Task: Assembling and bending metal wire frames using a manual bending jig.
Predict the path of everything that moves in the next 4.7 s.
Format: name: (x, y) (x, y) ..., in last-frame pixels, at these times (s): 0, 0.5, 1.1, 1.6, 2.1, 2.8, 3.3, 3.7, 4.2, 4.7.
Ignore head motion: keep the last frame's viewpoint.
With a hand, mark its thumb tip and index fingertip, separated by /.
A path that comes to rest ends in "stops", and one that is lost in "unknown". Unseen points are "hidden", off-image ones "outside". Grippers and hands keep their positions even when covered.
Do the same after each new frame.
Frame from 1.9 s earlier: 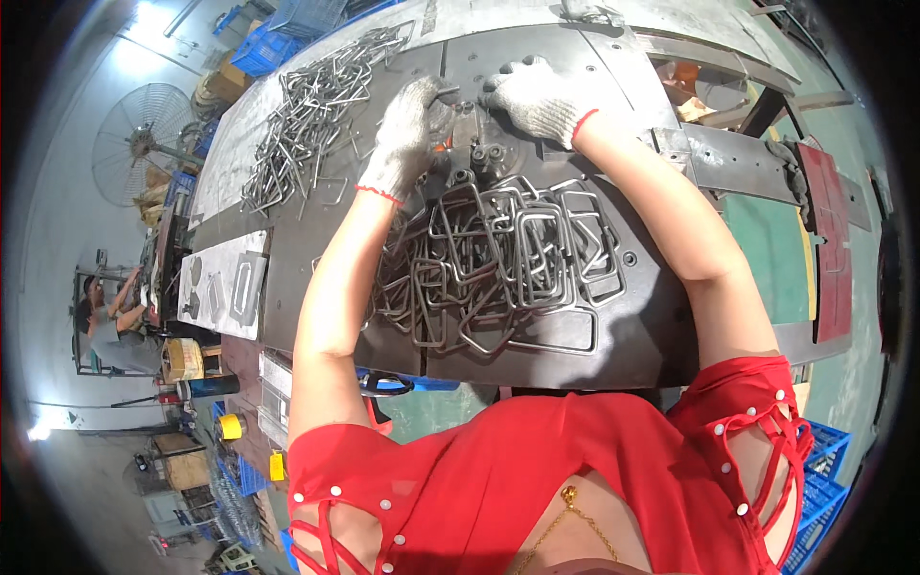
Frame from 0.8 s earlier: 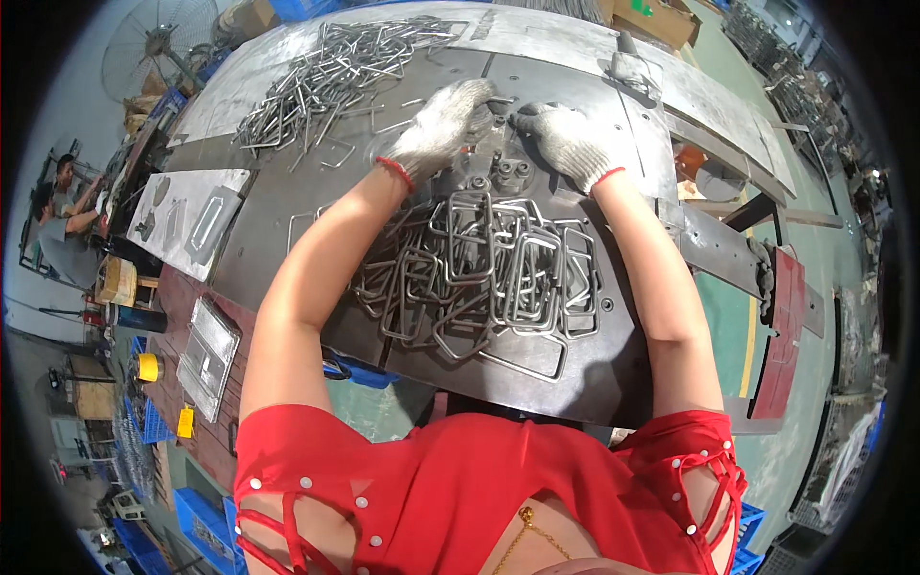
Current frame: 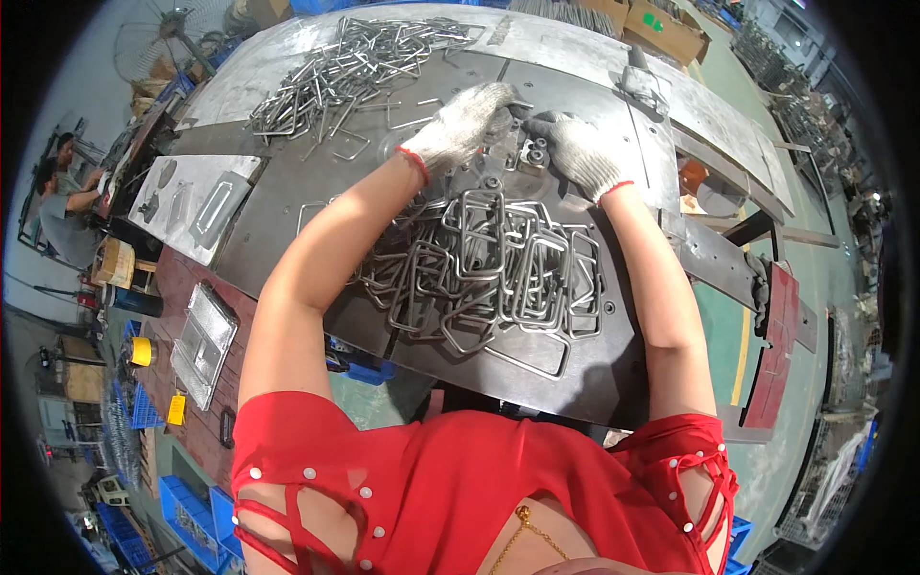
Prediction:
large bunch of rectangular wire frames: (538, 282) (538, 282) (538, 282) (538, 282) (538, 282) (538, 283) (537, 314) (528, 320) (529, 338) (529, 344)
partly bent steel wire: (519, 103) (445, 36) hidden hidden hidden hidden hidden hidden hidden hidden
left hand: (496, 127)/(511, 96) (423, 27)/(438, 33) (310, 183)/(307, 163) (311, 176)/(305, 160) (300, 171)/(282, 148) (539, 408)/(564, 330) (515, 435)/(520, 384) (396, 311)/(479, 366) (494, 377)/(531, 392) (490, 356)/(539, 386)
right hand: (549, 144)/(530, 126) (554, 143)/(534, 125) (524, 110)/(523, 107) (490, 100)/(521, 118) (503, 104)/(525, 120) (523, 237)/(530, 211) (548, 293)/(562, 221) (537, 300)/(535, 234) (540, 321)/(534, 256) (540, 336)/(532, 269)

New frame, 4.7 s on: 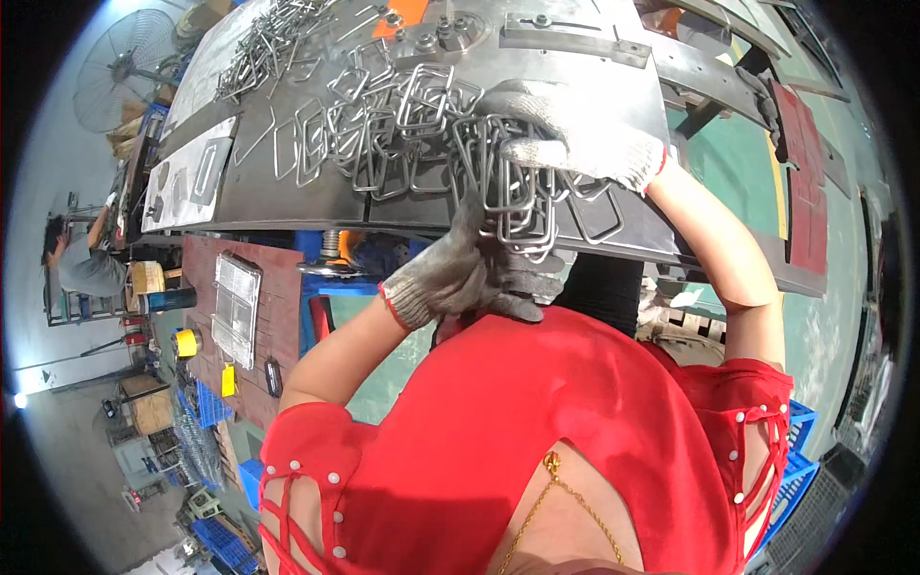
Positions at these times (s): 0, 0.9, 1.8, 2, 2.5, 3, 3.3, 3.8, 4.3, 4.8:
large bunch of rectangular wire frames: (510, 178) (529, 249) (496, 283) (499, 280) (574, 212) (761, 524) (752, 518) hidden hidden hidden
tangled bunch of rectangular wire frames: (377, 132) (377, 132) (377, 132) (377, 132) (377, 132) (377, 132) (377, 132) (391, 134) (411, 133) (523, 159)
left hand: (463, 190)/(541, 229) (484, 246)/(526, 235) (462, 307)/(505, 277) (475, 311)/(517, 270) (542, 248)/(555, 198) (774, 528)/(766, 532) (822, 430)/(804, 414) (395, 221)/(323, 128) (420, 196)/(380, 109) (525, 243)/(508, 125)
right hand: (511, 159)/(488, 101) (523, 227)/(497, 168) (494, 274)/(469, 208) (497, 268)/(473, 203) (640, 233)/(648, 142) (777, 537)/(789, 534) (769, 540)/(783, 536) (532, 207)/(505, 105) (463, 185)/(411, 91) (562, 254)/(535, 123)

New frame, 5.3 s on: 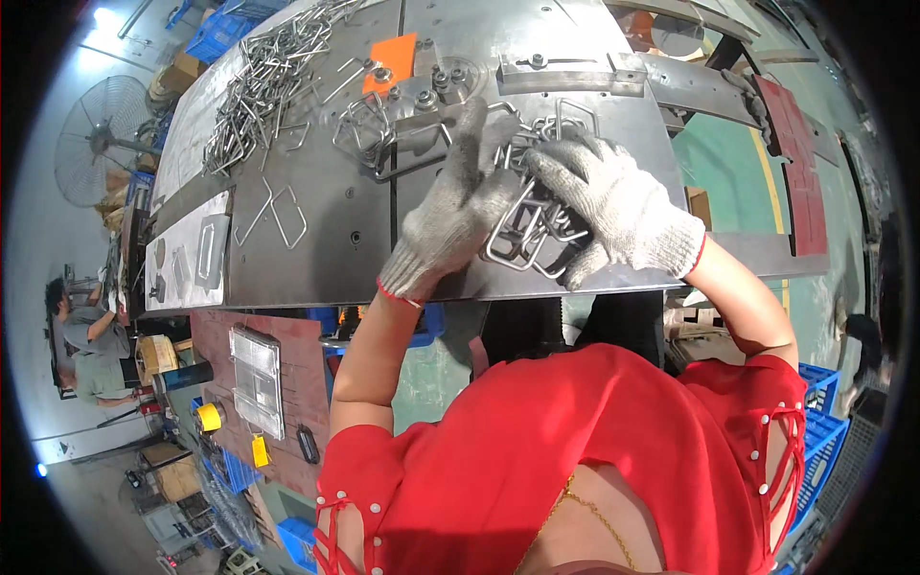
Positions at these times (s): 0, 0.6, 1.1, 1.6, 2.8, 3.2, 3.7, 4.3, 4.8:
tangled bunch of rectangular wire frames: (543, 198) (529, 198) (521, 253) (546, 288) (645, 165) hidden (762, 523) hidden hidden
left hand: (525, 191)/(486, 112) (457, 232)/(433, 158) (431, 279)/(520, 256) (496, 277)/(563, 271) (605, 166)/(613, 159) (833, 476)/(821, 483) (799, 434)/(795, 400) (313, 267)/(275, 238) (375, 253)/(334, 206)
right hand: (578, 270)/(525, 154) (561, 244)/(529, 157) (563, 301)/(529, 228) (577, 315)/(547, 263) (650, 156)/(621, 66) unknown

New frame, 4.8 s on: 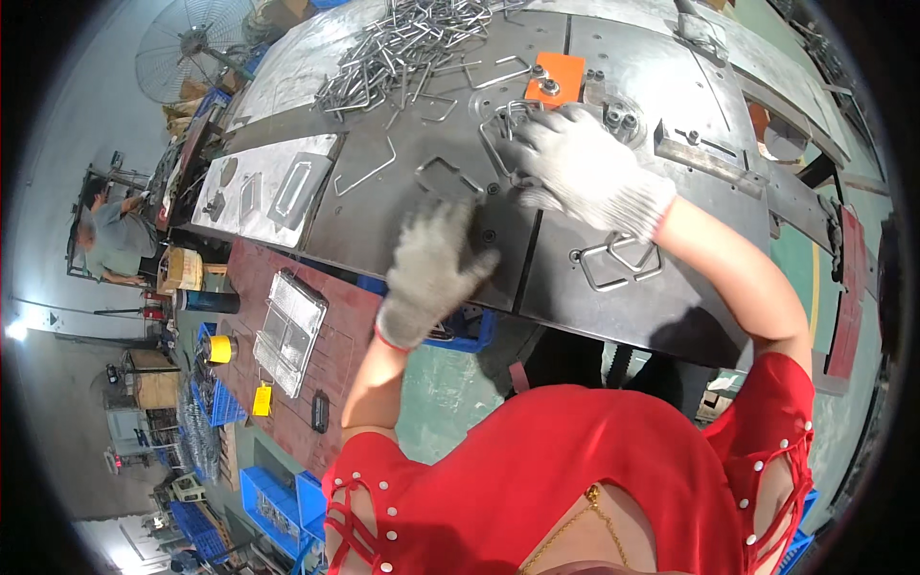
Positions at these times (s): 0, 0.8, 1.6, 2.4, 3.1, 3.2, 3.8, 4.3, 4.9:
small bunch of rectangular wire frames: (520, 147) (594, 220) (618, 257) (621, 339) (669, 253) (669, 247) (780, 552) hidden hidden
left hand: (493, 256)/(466, 196) (504, 251)/(504, 216) (578, 312)/(628, 234) (607, 371)/(641, 342) (652, 271)/(689, 248) (654, 266)/(690, 238) (793, 453)/(810, 464) (824, 443)/(843, 435) (747, 358)/(781, 288)
right hand: (526, 188)/(521, 150) (637, 286)/(621, 241) (666, 344)/(668, 268) (671, 383)/(667, 352) (728, 291)/(730, 264) (740, 295)/(743, 273) unknown

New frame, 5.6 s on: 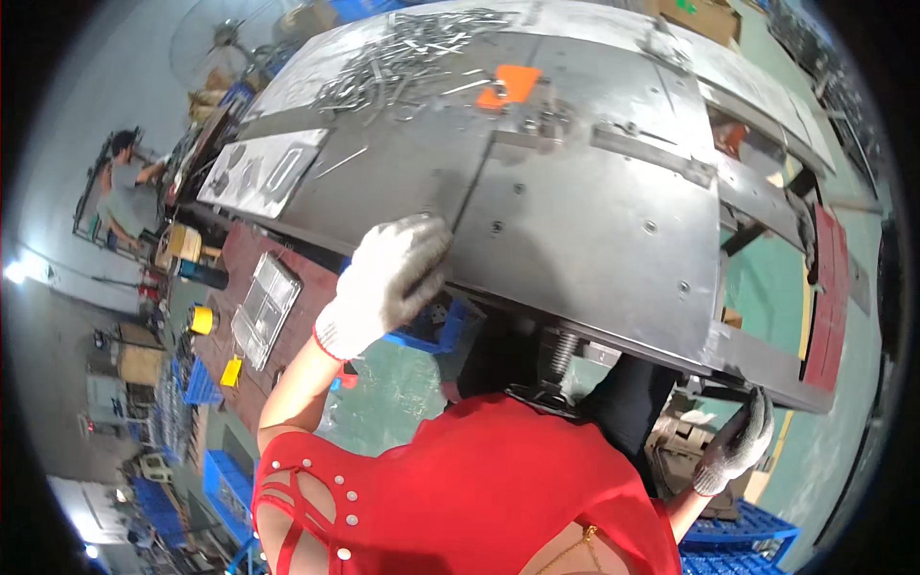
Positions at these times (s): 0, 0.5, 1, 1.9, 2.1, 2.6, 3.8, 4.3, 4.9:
partly bent steel wire: (342, 161) (357, 160) (433, 128) (438, 156) (389, 123) (389, 122) (536, 97) (536, 97) (546, 103)
partly bent steel wire: hidden hidden hidden hidden hidden (351, 128) (407, 131) (408, 132) (421, 124)
left hand: (437, 280)/(446, 236) (327, 177)/(330, 172) (382, 166)/(393, 151) (426, 78)/(441, 81) (341, 73)/(343, 74) (308, 87)/(313, 89) (389, 76)/(388, 92) (388, 76)/(387, 92) (382, 65)/(397, 71)
right hand: (748, 413)/(758, 391) (684, 311)/(673, 266) (525, 185)/(513, 138) (487, 58)/(482, 55) (445, 111)/(430, 101) (403, 123)/(392, 104) (539, 53)/(536, 41) (558, 60)/(555, 45) (579, 97)/(563, 92)

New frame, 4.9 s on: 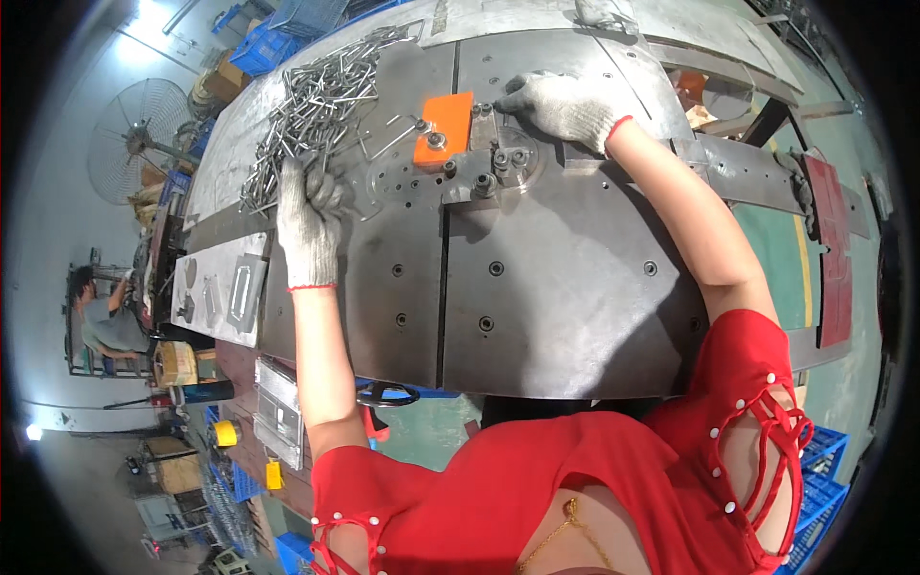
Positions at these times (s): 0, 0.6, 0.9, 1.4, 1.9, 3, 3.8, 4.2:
partly bent steel wire: (358, 213) (466, 92) (459, 99) (472, 95) (476, 96) stops
left hand: (287, 161)/(307, 160) (460, 92)/(451, 94) (452, 112)/(449, 101) (457, 115)/(455, 81) (459, 121)/(457, 83) (461, 118)/(462, 83) (478, 117)/(470, 84) (463, 94)/(467, 84)

